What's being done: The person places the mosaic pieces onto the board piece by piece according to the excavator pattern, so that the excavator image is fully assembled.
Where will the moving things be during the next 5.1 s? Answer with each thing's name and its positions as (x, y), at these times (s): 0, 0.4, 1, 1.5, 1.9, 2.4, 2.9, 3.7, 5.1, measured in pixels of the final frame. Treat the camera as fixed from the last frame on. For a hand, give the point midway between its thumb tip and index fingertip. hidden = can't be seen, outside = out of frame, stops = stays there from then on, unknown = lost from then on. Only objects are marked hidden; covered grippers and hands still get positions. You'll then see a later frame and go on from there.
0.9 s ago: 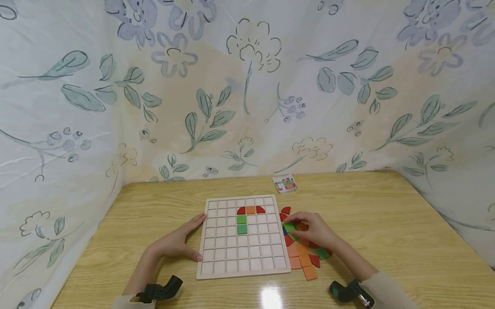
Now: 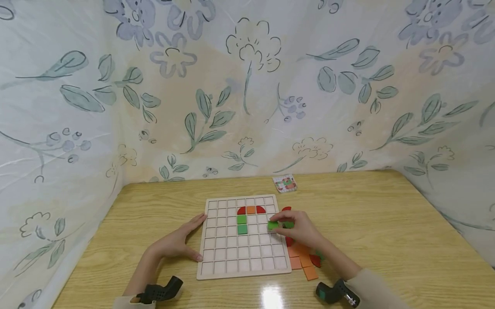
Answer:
light green square tile: (273, 226) (254, 229) stops
teal green square tile: (319, 254) (319, 254) (319, 254) (319, 254) (319, 254) (319, 254) (319, 254) (319, 254) (327, 248)
right hand: (273, 228) (253, 232) (250, 233) (249, 235) (250, 232) (257, 225) (290, 223) (326, 247) (329, 248)

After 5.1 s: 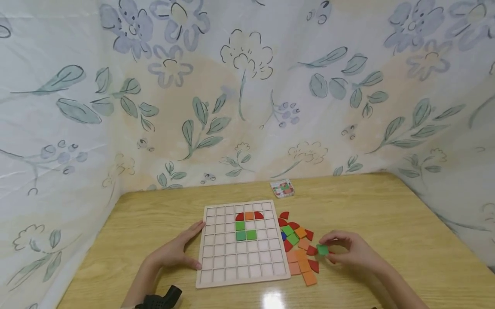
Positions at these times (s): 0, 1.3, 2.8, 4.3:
teal green square tile: (323, 250) (286, 231) (262, 233) (261, 233)
right hand: (326, 250) (287, 233) (265, 233) (287, 230)

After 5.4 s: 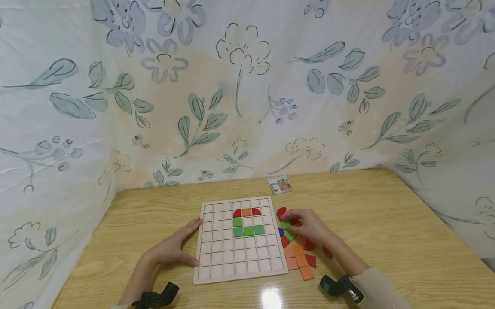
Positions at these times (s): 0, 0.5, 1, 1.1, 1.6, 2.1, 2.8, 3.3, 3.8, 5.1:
light green square tile: (285, 225) (285, 223) (285, 221) (285, 220) (282, 220) (262, 220) (257, 220) stops
right hand: (285, 226) (284, 224) (283, 223) (284, 222) (279, 221) (262, 220) (257, 222) (256, 222) (256, 221) (280, 216)

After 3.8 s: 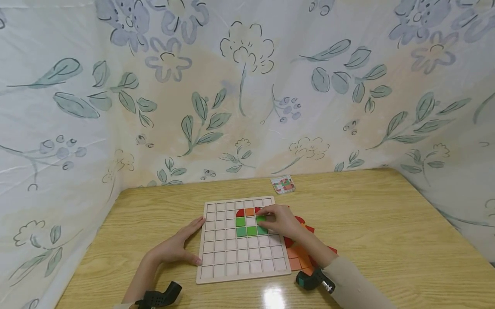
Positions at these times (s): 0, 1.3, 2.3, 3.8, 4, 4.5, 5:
red quarter-circle tile: hidden (284, 214) (285, 217) (250, 220) stops
right hand: (259, 221) (283, 216) (284, 216) (249, 223) (249, 223) (250, 224) (259, 221)

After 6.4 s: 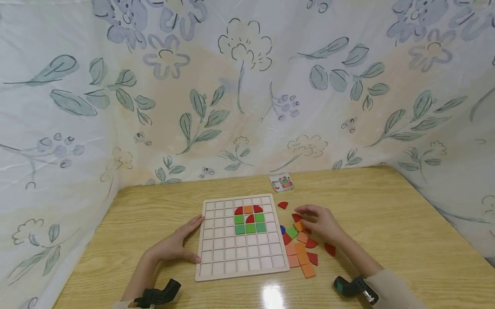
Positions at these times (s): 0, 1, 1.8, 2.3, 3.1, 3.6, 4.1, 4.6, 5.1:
salmon orange square tile: (302, 237) (303, 237) (305, 234) (308, 229) (280, 225) (272, 224) stops
right hand: (300, 217) (303, 238) (305, 239) (310, 231) (282, 228) (273, 227) (273, 228) (273, 229) (280, 226)

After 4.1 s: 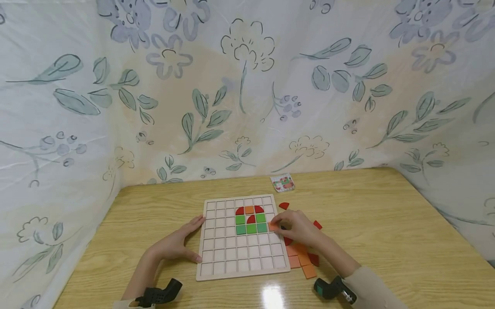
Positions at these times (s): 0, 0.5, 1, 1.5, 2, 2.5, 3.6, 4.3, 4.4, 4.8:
small dark blue round piece: (283, 230) (283, 230) (283, 230) (286, 226) (285, 226) (285, 222) (285, 222) (278, 216) (275, 215) (271, 215)
right hand: (274, 229) (274, 229) (281, 226) (283, 228) (284, 228) (283, 224) (283, 225) (276, 220) (274, 219) (269, 218)

